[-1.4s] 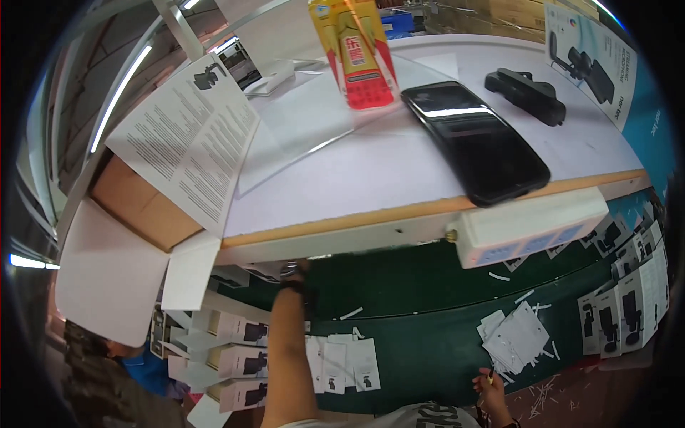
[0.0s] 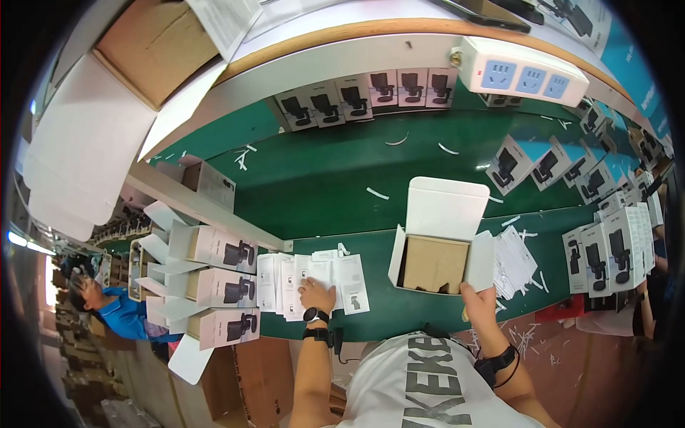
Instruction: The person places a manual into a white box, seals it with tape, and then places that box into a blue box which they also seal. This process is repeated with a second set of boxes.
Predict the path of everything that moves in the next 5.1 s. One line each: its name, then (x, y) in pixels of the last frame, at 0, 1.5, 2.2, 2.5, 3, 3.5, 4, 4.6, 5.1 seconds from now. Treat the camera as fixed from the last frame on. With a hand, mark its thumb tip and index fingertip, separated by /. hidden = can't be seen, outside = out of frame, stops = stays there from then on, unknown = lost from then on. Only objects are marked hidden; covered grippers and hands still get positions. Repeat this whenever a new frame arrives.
white product box with blue lid: (437, 260) (449, 261) (434, 263) (435, 268) (436, 269) (436, 271) (439, 267) (437, 270) (441, 282)
yellow utility knife: hidden (468, 331) (471, 277) (491, 261) (477, 273) (483, 266) (482, 262) (507, 327) (502, 296)
left hand: (327, 286)/(310, 278) (413, 276)/(423, 237) (438, 300)/(446, 258) (442, 306)/(449, 263) unknown
right hand: (462, 286)/(467, 268) (464, 317)/(460, 311) (457, 275)/(463, 272) (481, 260)/(485, 255) (476, 266)/(479, 262) (472, 269)/(475, 265) (466, 264)/(474, 258) (495, 321)/(496, 317) (490, 292)/(479, 280)

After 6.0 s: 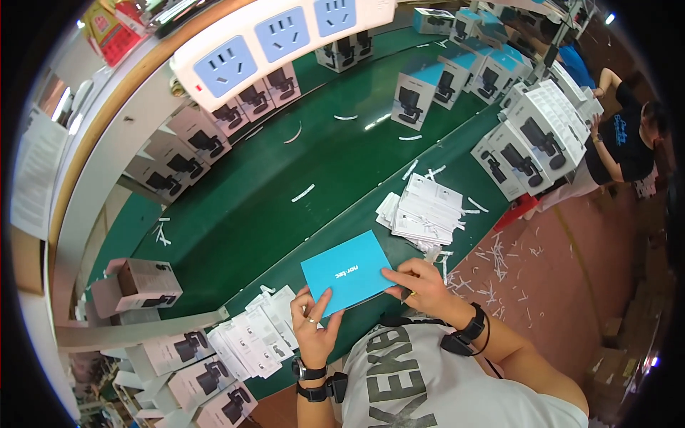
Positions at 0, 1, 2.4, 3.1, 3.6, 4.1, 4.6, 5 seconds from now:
white product box with blue lid: (347, 273) (344, 266) (372, 256) (489, 183) stops
white product box with blue lid: hidden hidden hidden hidden hidden hidden (304, 269) (342, 273)
yellow utility knife: (411, 294) hidden (452, 278) (495, 260) (470, 263) (427, 267) (359, 271) hidden
left hand: (343, 316)/(328, 293) (362, 301)/(348, 271) (335, 255)/(316, 220) (415, 171)/(415, 170) (204, 252)/(193, 247) (162, 259)/(154, 250) (313, 309)/(309, 301) (329, 320)/(306, 310)
right hand: (389, 295)/(384, 272) (378, 299)/(370, 283) (442, 278)/(437, 270) (500, 228)/(498, 226) (495, 257)/(492, 258) (488, 274)/(490, 268) (348, 286)/(346, 249) (372, 267)/(375, 242)

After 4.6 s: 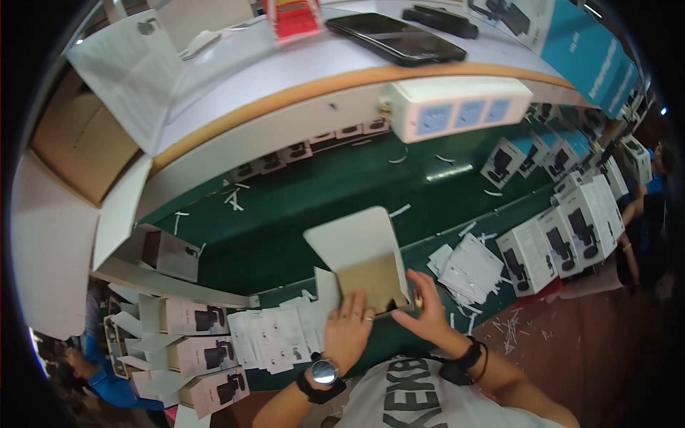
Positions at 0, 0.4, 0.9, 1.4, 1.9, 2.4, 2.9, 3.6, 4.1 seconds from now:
white product box with blue lid: (369, 284) (392, 300) (386, 286) (390, 309) (387, 309) (388, 308) (391, 303) (392, 307) hidden
yellow utility knife: (417, 300) hidden hidden hidden (435, 332) (434, 306) (432, 279) (430, 284) (434, 293)
white paper manual: hidden hidden hidden (293, 321) (339, 345) hidden hidden hidden hidden
left hand: (363, 321)/(362, 313) (372, 335)/(355, 321) (370, 314)/(352, 297) (302, 329)/(291, 334) (351, 350)/(306, 324) (388, 338)/(366, 315) (405, 335)/(403, 304) (406, 335)/(404, 304) unknown
right hand: (402, 310)/(413, 278) (420, 302)/(429, 281) (409, 294)/(418, 274) (418, 312)/(422, 292) (423, 333)/(423, 322) (418, 307)/(419, 297) (426, 280)/(430, 276) (425, 288)/(429, 284) (421, 296)/(423, 285)

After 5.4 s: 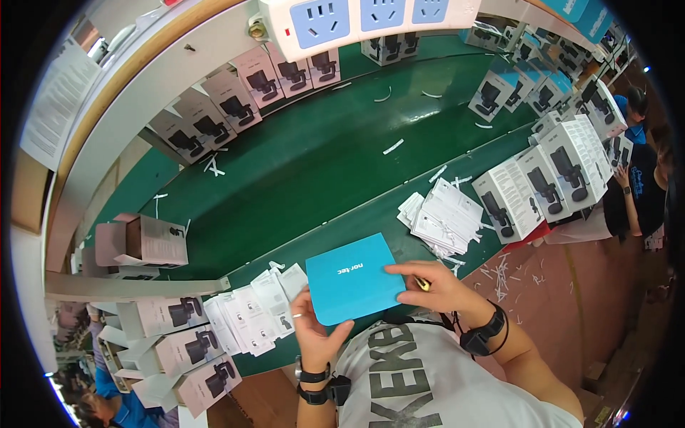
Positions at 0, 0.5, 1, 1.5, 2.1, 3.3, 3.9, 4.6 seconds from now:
white product box with blue lid: (354, 279) (354, 273) (355, 269) (363, 271) (372, 266) (556, 192) (537, 198) (537, 198)
left hand: (351, 320)/(330, 293) (339, 317)/(331, 300) (375, 306)/(383, 272) (361, 307)/(349, 266) (354, 303)/(337, 266) (507, 182)/(503, 163) (188, 220)/(184, 217) (182, 228)/(173, 220)
right hand: (398, 302)/(386, 277) (393, 300)/(388, 283) (392, 300)/(385, 287) (388, 302)/(387, 284) (388, 289)/(388, 274) (541, 238)/(545, 235) (498, 283)/(492, 284) (423, 279)/(418, 275)

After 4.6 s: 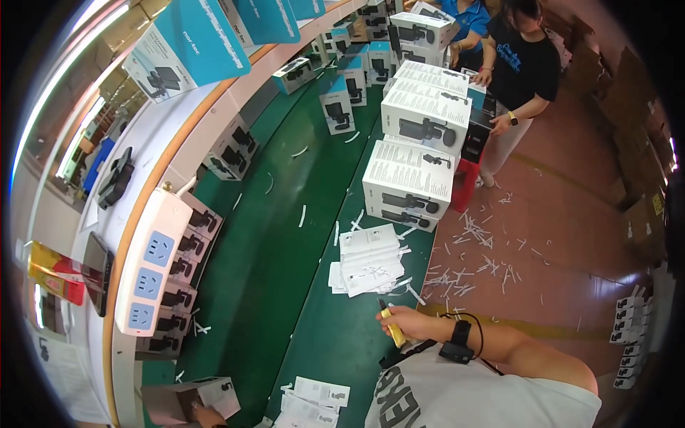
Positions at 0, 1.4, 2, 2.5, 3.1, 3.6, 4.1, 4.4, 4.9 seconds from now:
yellow utility knife: (393, 326) hidden (355, 300) (355, 298) (343, 296) (341, 290) (327, 293) stops
white paper manual: hidden hidden (309, 400) (295, 364) hidden hidden hidden hidden hidden
left hand: (206, 401)/(196, 399) (349, 390)/(340, 386) (322, 401)/(309, 406) (323, 356)/(274, 361) (336, 351)/(296, 347) (365, 332)/(318, 320) unknown
right hand: (381, 324)/(377, 323) (347, 322)/(340, 303) (348, 317)/(339, 292) (347, 316)/(337, 291) (334, 317)/(331, 293) (335, 299)/(331, 291) (330, 299)/(327, 296) stops

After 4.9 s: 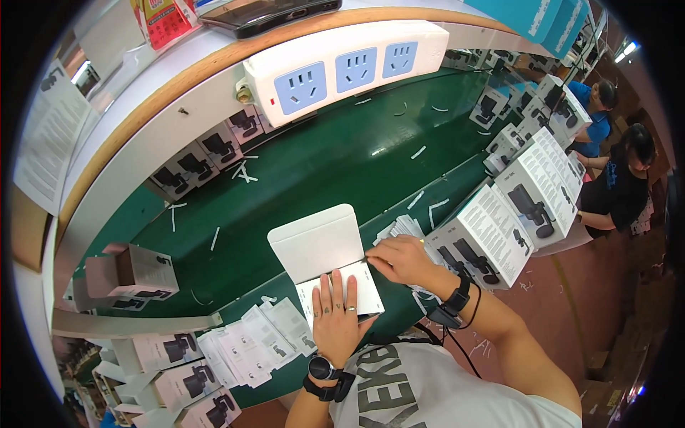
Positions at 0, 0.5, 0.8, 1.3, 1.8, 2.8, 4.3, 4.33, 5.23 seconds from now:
yellow utility knife: (372, 259) (374, 263) (406, 295) (372, 278) (349, 286) (393, 265) hidden hidden hidden
left hand: (374, 318)/(350, 279) (373, 318)/(351, 281) (370, 320)/(346, 290) (360, 333)/(356, 310) (359, 343)/(358, 324) (352, 331)/(349, 306) (321, 336)/(308, 316) (321, 335)/(309, 316) (355, 321)/(339, 294)
right hand: (372, 265)/(374, 259) (359, 270)/(370, 263) (397, 306)/(400, 298) (320, 292)/(320, 286) (299, 313)/(299, 304) (371, 268)/(373, 261) (370, 317)/(368, 296) (370, 316)/(369, 297) (366, 324)/(360, 312)

